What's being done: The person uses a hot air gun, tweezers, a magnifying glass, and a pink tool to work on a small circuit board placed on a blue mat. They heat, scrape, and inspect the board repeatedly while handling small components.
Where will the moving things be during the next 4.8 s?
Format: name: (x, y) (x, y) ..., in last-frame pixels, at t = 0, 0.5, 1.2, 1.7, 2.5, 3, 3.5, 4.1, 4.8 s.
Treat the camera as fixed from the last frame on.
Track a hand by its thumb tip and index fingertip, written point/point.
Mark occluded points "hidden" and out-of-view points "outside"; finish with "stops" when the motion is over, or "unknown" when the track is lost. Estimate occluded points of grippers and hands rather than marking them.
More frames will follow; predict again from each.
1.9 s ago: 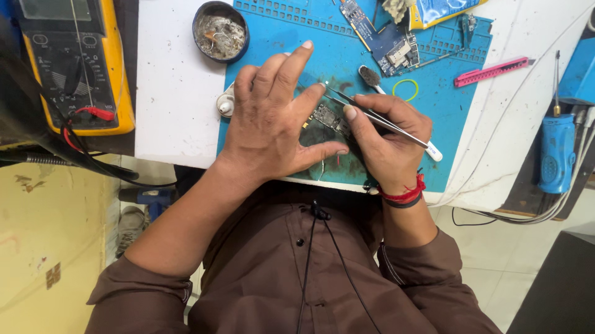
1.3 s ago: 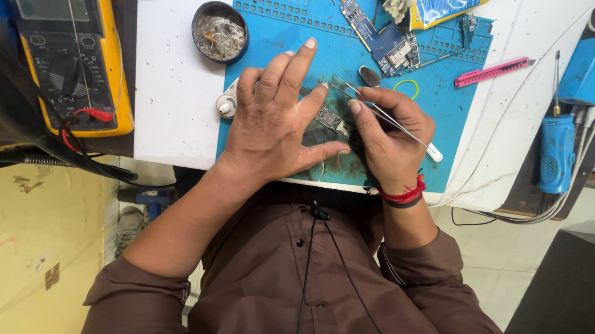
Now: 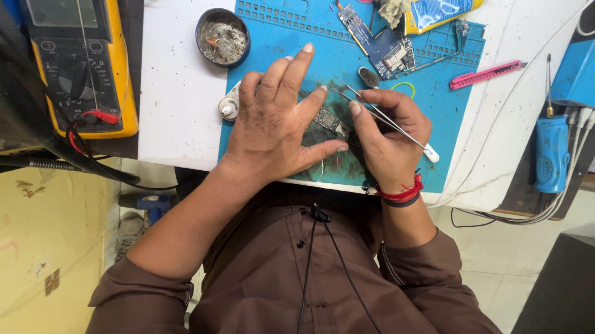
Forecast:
metal tweezers: (379, 116) (381, 116) (375, 116) (376, 115) (379, 115) (437, 111) (446, 114) (449, 120) (383, 138)
left hand: (343, 151)/(318, 93) (342, 145)/(315, 95) (340, 141)/(310, 100) (339, 138)/(310, 100) (338, 135)/(310, 99) stops
right hand: (356, 106)/(366, 95) (358, 105)/(367, 96) (353, 106)/(357, 99) (354, 105)/(360, 100) (359, 105)/(364, 99) (452, 114)/(441, 122) (456, 122)/(446, 127) (462, 128)/(451, 134) (363, 125)/(371, 120)

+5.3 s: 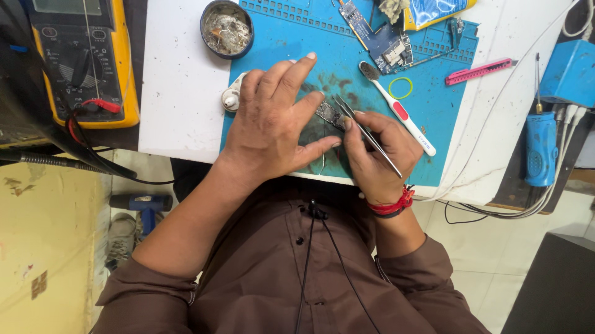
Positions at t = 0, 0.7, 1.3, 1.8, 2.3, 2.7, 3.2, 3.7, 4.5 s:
metal tweezers: (369, 138) (363, 138) (365, 141) (385, 124) (385, 122) (386, 123) (384, 126) (362, 137) (363, 138)
left hand: (334, 142)/(315, 97) (333, 147)/(322, 95) (332, 147)/(317, 96) (326, 127)/(308, 97) (306, 136)/(292, 112) (306, 138)/(292, 117) (304, 136)/(292, 119) (307, 139)/(297, 123) (309, 136)/(301, 120)
right hand: (349, 120)/(360, 115) (346, 125)/(356, 118) (344, 127)/(355, 121) (362, 119)/(370, 108) (360, 117)/(368, 105) (360, 116)/(366, 106) (358, 120)/(364, 111) (340, 135)/(344, 124) (339, 136)/(343, 126)

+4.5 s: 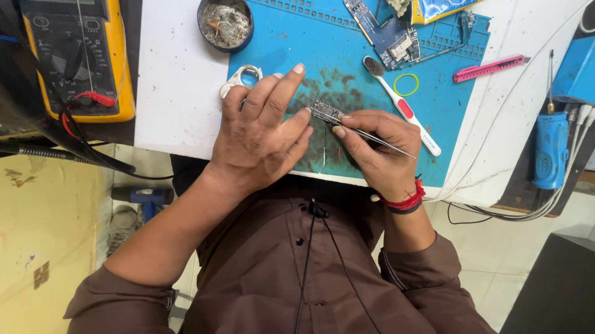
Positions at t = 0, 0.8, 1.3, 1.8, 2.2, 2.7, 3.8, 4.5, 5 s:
metal tweezers: (364, 134) (376, 123) (366, 125) (365, 127) (365, 128) (432, 96) (440, 99) (442, 101) (381, 135)
left hand: (309, 130)/(301, 114) (276, 133)/(260, 119) (294, 136)/(284, 126) (306, 135)/(299, 123) (306, 136)/(299, 125) (304, 131)/(297, 124) (305, 130)/(297, 124) (306, 129)/(297, 124) (307, 134)/(299, 119)
right hand: (340, 131)/(345, 120) (354, 117)/(364, 103) (344, 120)/(349, 107) (342, 121)/(347, 109) (342, 122)/(348, 111) (449, 100)/(439, 127) (458, 99)/(447, 110) (457, 104)/(449, 110) (362, 128)/(367, 118)

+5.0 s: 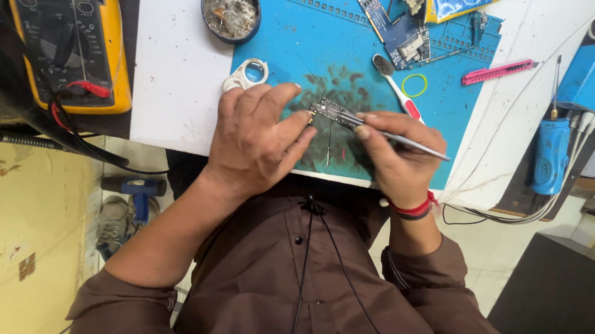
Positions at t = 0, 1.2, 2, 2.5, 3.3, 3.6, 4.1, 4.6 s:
metal tweezers: (386, 135) (371, 134) (373, 134) (374, 134) (376, 133) (377, 132) (386, 137) (377, 141)
left hand: (310, 132)/(302, 116) (311, 132)/(309, 111) (311, 132)/(308, 110) (311, 129)/(305, 107) (303, 110)/(292, 112) (305, 111)/(290, 113) (312, 136)/(306, 121) (319, 142)/(311, 120)
right hand: (366, 128)/(372, 117) (348, 130)/(352, 119) (348, 129)/(354, 118) (350, 130)/(356, 117) (350, 130)/(356, 117) (352, 128)/(358, 115) (365, 129)/(375, 115) (355, 130)/(364, 119)

